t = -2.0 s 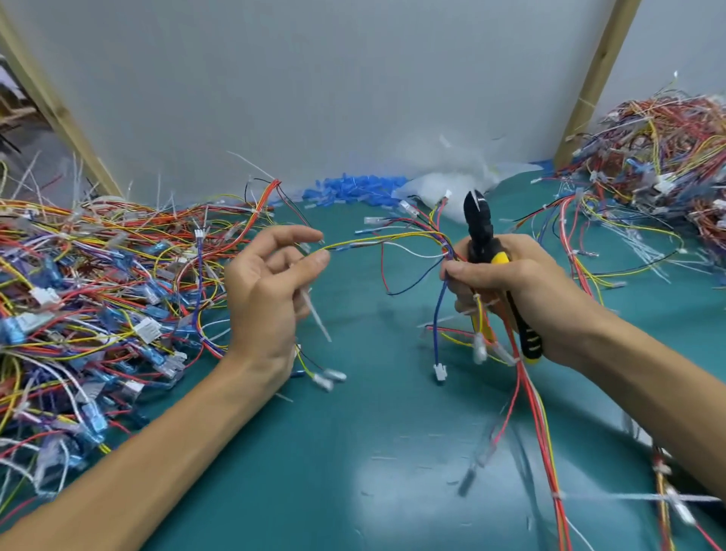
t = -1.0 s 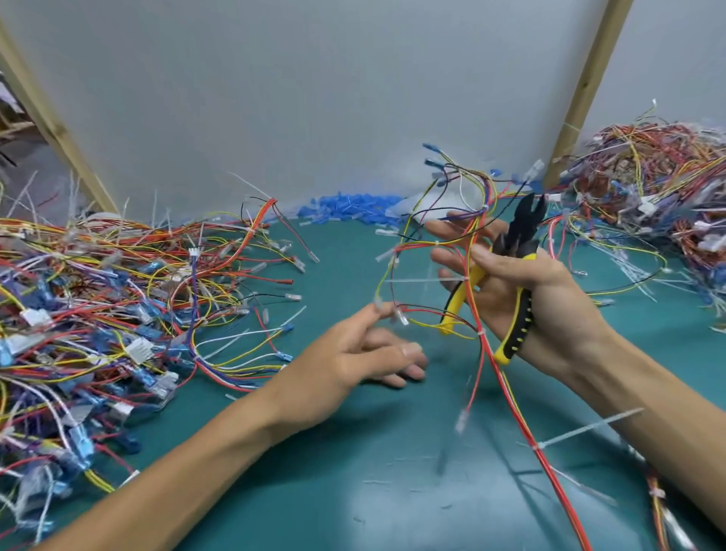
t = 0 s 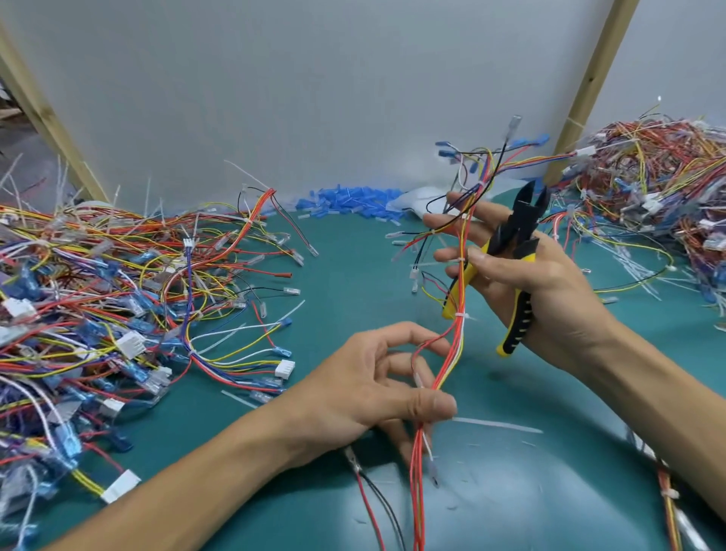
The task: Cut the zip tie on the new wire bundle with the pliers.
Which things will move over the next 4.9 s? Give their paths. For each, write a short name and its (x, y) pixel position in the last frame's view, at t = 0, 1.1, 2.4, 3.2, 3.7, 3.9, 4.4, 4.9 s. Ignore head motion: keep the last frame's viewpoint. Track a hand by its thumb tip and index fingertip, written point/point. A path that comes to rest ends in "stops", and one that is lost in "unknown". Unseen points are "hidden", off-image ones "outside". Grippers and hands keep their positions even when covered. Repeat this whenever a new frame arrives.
yellow and black cutting pliers: (508, 248) (493, 272) (490, 265) (433, 339) (438, 338) (442, 342) (460, 303) (477, 287)
multicolored zip-tied wire bundle: (459, 318) (395, 333) (479, 334) (408, 341) (403, 345) (402, 341) (409, 364) (418, 358)
left hand: (448, 409)/(453, 355) (381, 312)/(353, 278) (352, 297)/(372, 318) (372, 292)/(365, 288) (364, 299)/(352, 301) (367, 287)/(368, 304) (382, 313)/(401, 304) (380, 319)/(392, 312)
right hand: (467, 256)/(449, 206) (456, 267)/(439, 272) (461, 274)/(450, 230) (405, 345)/(378, 289) (416, 350)/(369, 287) (415, 348)/(368, 289) (426, 301)/(430, 307) (433, 289)/(442, 304)

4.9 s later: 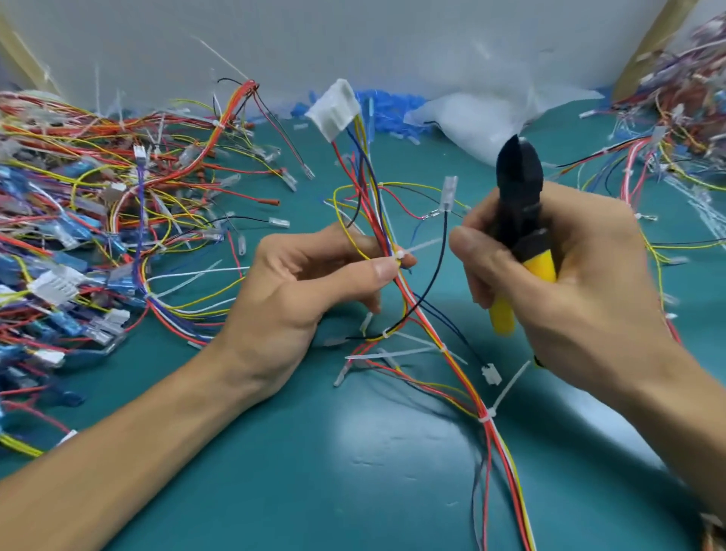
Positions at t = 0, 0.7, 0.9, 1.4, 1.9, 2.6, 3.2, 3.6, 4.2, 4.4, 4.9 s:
yellow and black cutting pliers: (525, 241) (482, 220) (467, 240) (461, 264) (472, 269) (462, 266) (460, 266) (465, 262) (475, 266) (487, 255) (462, 268)
multicolored zip-tied wire bundle: (429, 329) (429, 314) (431, 305) (437, 314) (445, 319) (460, 320) (458, 317) (462, 308) (470, 313) (478, 304) (464, 310)
left hand: (383, 275)/(400, 266) (366, 245)/(377, 229) (355, 239)/(368, 210) (378, 251)/(385, 206) (388, 258)/(402, 229) (363, 238)/(389, 261) (366, 236)/(409, 248) (367, 243)/(417, 237) (372, 245)/(418, 237) (374, 250)/(414, 241) (372, 243)/(399, 213)
right hand: (459, 238)/(470, 260) (423, 265)/(435, 238) (424, 252)/(460, 264) (425, 276)/(481, 283) (440, 286)/(492, 292) (444, 276)/(484, 275) (464, 290)/(483, 273) (457, 283)/(492, 271) (482, 299)/(503, 285) (493, 296)/(511, 272) (461, 296)/(487, 281)

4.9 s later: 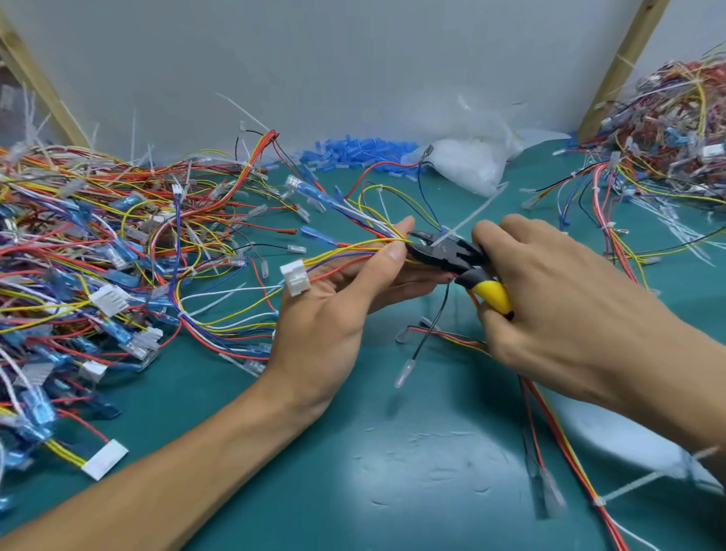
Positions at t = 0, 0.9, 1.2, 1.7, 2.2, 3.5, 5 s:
yellow and black cutting pliers: (471, 269) (484, 270) (485, 267) (490, 270) (488, 270) (483, 272) (487, 277)
multicolored zip-tied wire bundle: (476, 304) (487, 312) (487, 310) (487, 313) (486, 313) (483, 312) (489, 314)
left hand: (392, 249)/(412, 226) (386, 236)/(423, 261) (385, 235)/(426, 260) (385, 237)/(417, 263) (383, 238)/(414, 264) (380, 237)/(409, 262) (387, 235)/(410, 271)
right hand: (472, 293)/(493, 279) (510, 298)/(521, 287) (511, 292)/(533, 283) (515, 285)/(542, 282) (523, 292)/(548, 281) (503, 295)/(536, 282) (513, 297)/(546, 293)

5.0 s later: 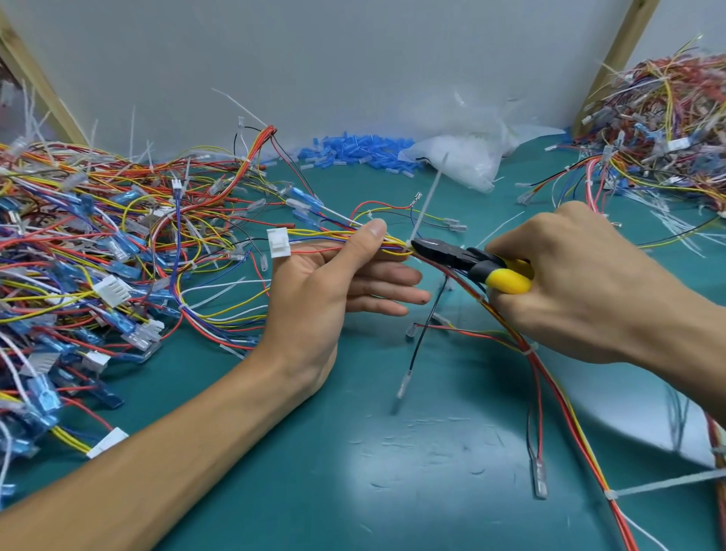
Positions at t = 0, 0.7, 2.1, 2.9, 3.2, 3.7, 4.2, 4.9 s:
yellow and black cutting pliers: (482, 267) (473, 265) (468, 273) (469, 274) (504, 225) (475, 264) (480, 280) (550, 252)
multicolored zip-tied wire bundle: (483, 302) (476, 302) (474, 307) (480, 316) (476, 305) (457, 292) (414, 298) (392, 304)
left hand: (384, 226)/(407, 261) (383, 223)/(409, 256) (387, 231)/(413, 260) (389, 227)/(421, 258) (374, 217)/(409, 256) (380, 218)/(385, 224) (392, 257)/(375, 192) (356, 270)/(354, 209)
right hand: (508, 286)/(540, 282) (492, 290)/(509, 278) (490, 288)/(504, 290) (475, 286)/(504, 299) (477, 245)/(530, 258) (445, 278)/(480, 291) (454, 298)/(478, 287) (512, 212)/(525, 235)

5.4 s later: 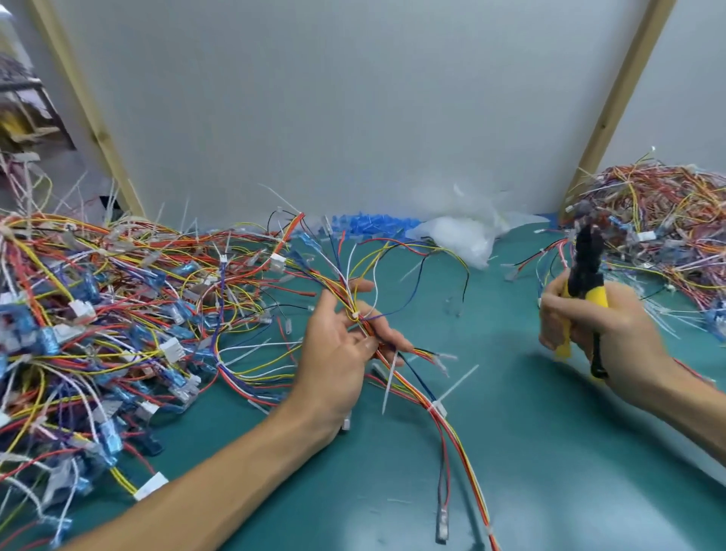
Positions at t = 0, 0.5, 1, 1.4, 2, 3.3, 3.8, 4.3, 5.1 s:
yellow and black cutting pliers: (586, 284) (487, 316) (476, 342) (490, 320) (482, 333) (461, 335) (465, 354) (470, 348) (464, 352)
multicolored zip-tied wire bundle: (397, 373) (392, 354) (416, 366) (424, 370) (422, 382) (418, 375) (418, 378) (423, 367) (418, 371)
left hand: (374, 339)/(371, 291) (362, 328)/(354, 281) (411, 329)/(382, 282) (400, 330)/(378, 287) (420, 347)/(389, 298) (419, 341)/(391, 299) (414, 343)/(391, 302) (414, 334)/(422, 360) (410, 340)/(415, 351)
right hand: (545, 302)/(555, 314) (454, 325)/(478, 345) (439, 337)/(463, 350) (450, 320)/(461, 333) (442, 331)/(458, 343) (458, 350)/(467, 343) (472, 362)/(476, 366) (473, 375)/(486, 371) (469, 370)/(478, 371)

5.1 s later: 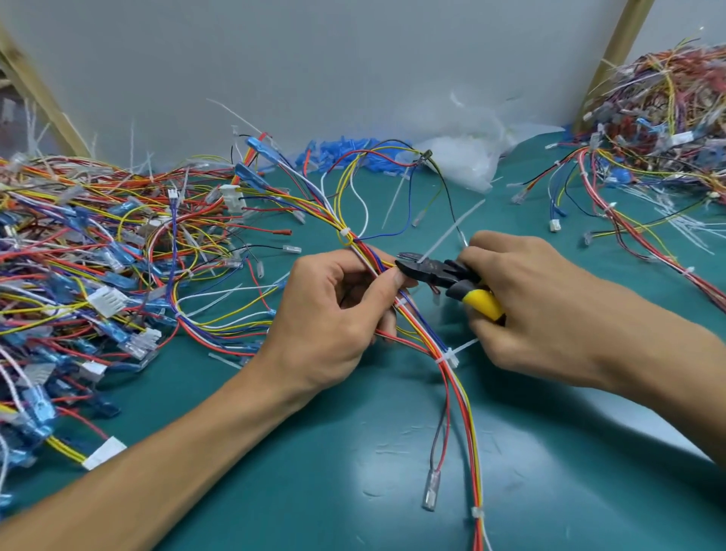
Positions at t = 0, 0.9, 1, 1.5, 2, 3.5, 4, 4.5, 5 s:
yellow and black cutting pliers: (463, 284) (471, 286) (468, 283) (459, 283) (453, 269) (472, 236) (480, 225) (452, 253) (456, 257)
multicolored zip-tied wire bundle: (408, 309) (411, 312) (411, 313) (404, 317) (400, 308) (383, 302) (380, 299) stops
left hand: (397, 273)/(404, 286) (403, 275)/(405, 288) (402, 276)/(405, 289) (409, 285)/(414, 261) (407, 273)/(409, 245) (378, 255)/(385, 257) (374, 251)/(381, 255) (369, 250)/(374, 253) (371, 250)/(376, 258)
right hand: (470, 304)/(481, 304) (478, 306)/(503, 307) (477, 303)/(502, 303) (464, 303)/(482, 298) (444, 303)/(447, 263) (452, 252)/(496, 256) (459, 249)/(500, 238) (441, 276)/(482, 264) (451, 282)/(493, 277)

